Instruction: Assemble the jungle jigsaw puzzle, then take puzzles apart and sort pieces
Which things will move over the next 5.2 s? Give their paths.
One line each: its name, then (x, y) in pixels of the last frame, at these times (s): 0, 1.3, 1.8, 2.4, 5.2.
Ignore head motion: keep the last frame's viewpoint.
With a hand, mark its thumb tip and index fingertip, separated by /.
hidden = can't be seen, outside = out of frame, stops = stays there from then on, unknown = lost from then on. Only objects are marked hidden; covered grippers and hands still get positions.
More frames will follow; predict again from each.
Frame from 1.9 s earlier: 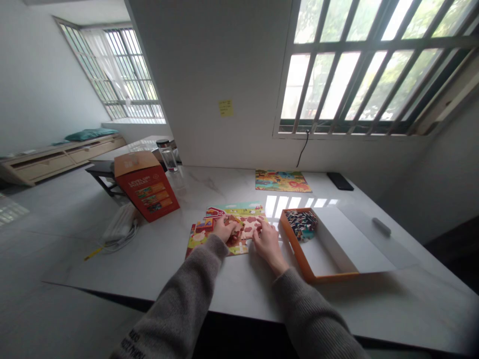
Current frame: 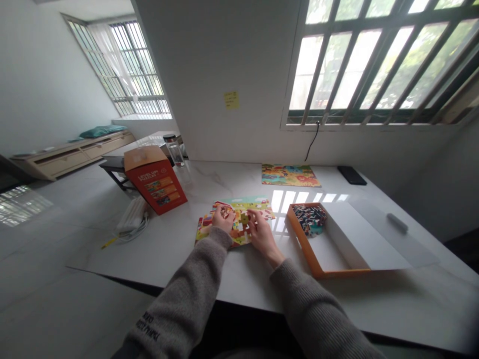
red and cream puzzle pieces: (232, 216) (244, 219) (237, 216) (242, 219) (241, 220)
left hand: (234, 212)/(229, 210) (256, 225)/(250, 215) (243, 219)/(240, 212) (241, 209)/(241, 207) (247, 218)/(243, 211)
right hand: (251, 223)/(247, 211) (269, 209)/(267, 203) (267, 206)/(269, 200) (247, 210)/(248, 211) unknown

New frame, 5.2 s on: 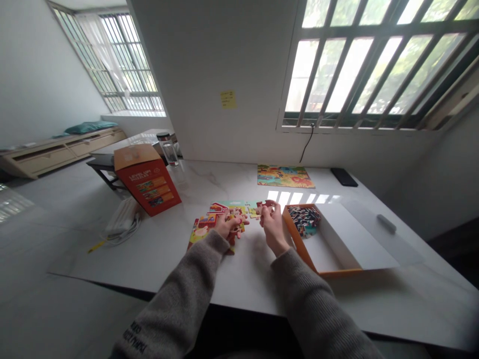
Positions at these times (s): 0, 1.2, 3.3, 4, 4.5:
red and cream puzzle pieces: (237, 221) (276, 239) (319, 236) stops
red and yellow puzzle pieces: (205, 224) (205, 224) (212, 237) (211, 235) (212, 243)
left hand: (243, 219)/(239, 212) (247, 223)/(252, 211) (202, 231)/(198, 221) (209, 219)/(203, 219) (215, 232)/(209, 227)

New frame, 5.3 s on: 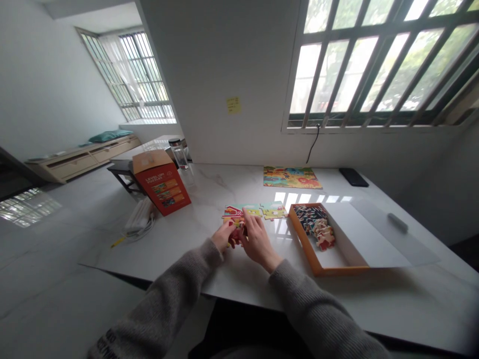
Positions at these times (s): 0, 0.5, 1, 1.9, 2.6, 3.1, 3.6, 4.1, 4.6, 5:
red and yellow puzzle pieces: (237, 231) (240, 228) (246, 225) (243, 230) (250, 223) (241, 232) (254, 218) (236, 236) (242, 231) (247, 219)
left hand: (238, 221)/(240, 221) (240, 220)/(242, 219) (234, 224)/(230, 225) (219, 259)/(216, 247) (239, 214)/(241, 204) (236, 211)/(232, 205) (250, 216)/(250, 221) (228, 228)/(225, 216) (229, 206)/(223, 205) (244, 208)/(240, 209)
right hand: (242, 231)/(244, 207) (249, 224)/(247, 224) (249, 223)/(249, 221) (245, 229)/(245, 226) (252, 225)/(251, 217) (244, 237)/(240, 225) (258, 217)/(257, 213) (238, 236)/(236, 231) (244, 227)/(243, 225) (257, 216)/(254, 214)

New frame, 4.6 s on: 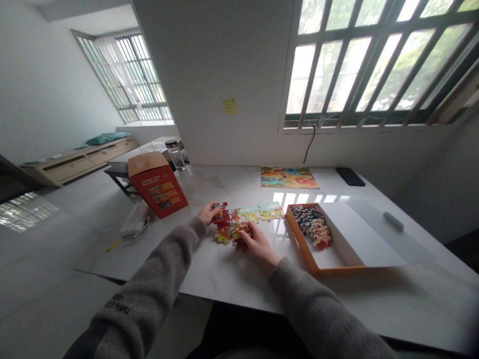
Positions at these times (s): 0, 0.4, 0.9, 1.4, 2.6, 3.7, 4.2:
red and yellow puzzle pieces: (238, 232) (243, 220) (250, 222) (255, 238) (255, 229) (256, 223) (253, 227)
left hand: (226, 208)/(220, 207) (241, 210)/(237, 210) (246, 210)/(249, 212) (237, 239)/(238, 229) unknown
right hand: (241, 229)/(240, 226) (253, 218)/(250, 215) (259, 214)/(259, 215) (254, 234)/(255, 231) (260, 221)/(263, 218) (266, 216)/(268, 214) (260, 217)/(260, 223)

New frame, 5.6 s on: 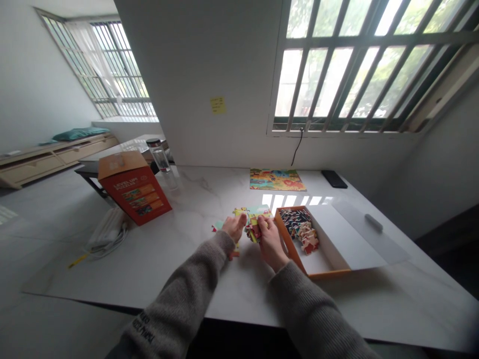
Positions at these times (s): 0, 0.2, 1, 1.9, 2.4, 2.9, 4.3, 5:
red and yellow puzzle pieces: (254, 228) (257, 228) (259, 228) (304, 235) (310, 249) (311, 249) (293, 250) (293, 250)
left hand: (246, 214)/(246, 223) (239, 213)/(237, 203) (246, 218)/(250, 225) (291, 241)/(296, 235) (291, 249)/(298, 242) (286, 249)/(299, 241) (219, 225)/(218, 216) (225, 231)/(226, 219)
right hand: (261, 215)/(259, 221) (263, 215)/(260, 221) (255, 224)/(257, 218) (300, 240)/(297, 222) (310, 242)/(308, 241) (308, 246)/(308, 242) (264, 253)/(263, 260) (237, 251)/(238, 246)

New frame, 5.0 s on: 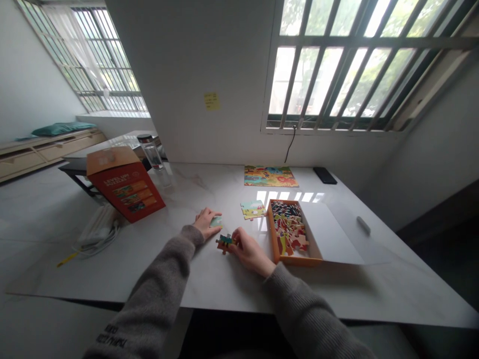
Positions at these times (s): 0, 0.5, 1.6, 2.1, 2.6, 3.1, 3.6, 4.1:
teal and orange puzzle pieces: (225, 243) (238, 223) (223, 215) (225, 216) (223, 216) (223, 217) (221, 213) (221, 212)
green and yellow puzzle section: (254, 210) (254, 210) (254, 210) (254, 210) (252, 215) (230, 212) (228, 206) (226, 206)
left hand: (220, 227)/(221, 215) (239, 221)/(238, 221) (222, 210)/(220, 211) (228, 214)/(223, 209) (224, 214)/(219, 209) (226, 211)/(223, 210) (227, 213)/(220, 209) (227, 211)/(219, 207)
right hand: (231, 245)/(233, 241) (242, 231)/(244, 225) (249, 203)/(252, 205) (243, 208)/(243, 197) (246, 206)/(247, 203) (230, 205)/(231, 205) (232, 195)/(231, 198) (233, 198)/(231, 199)

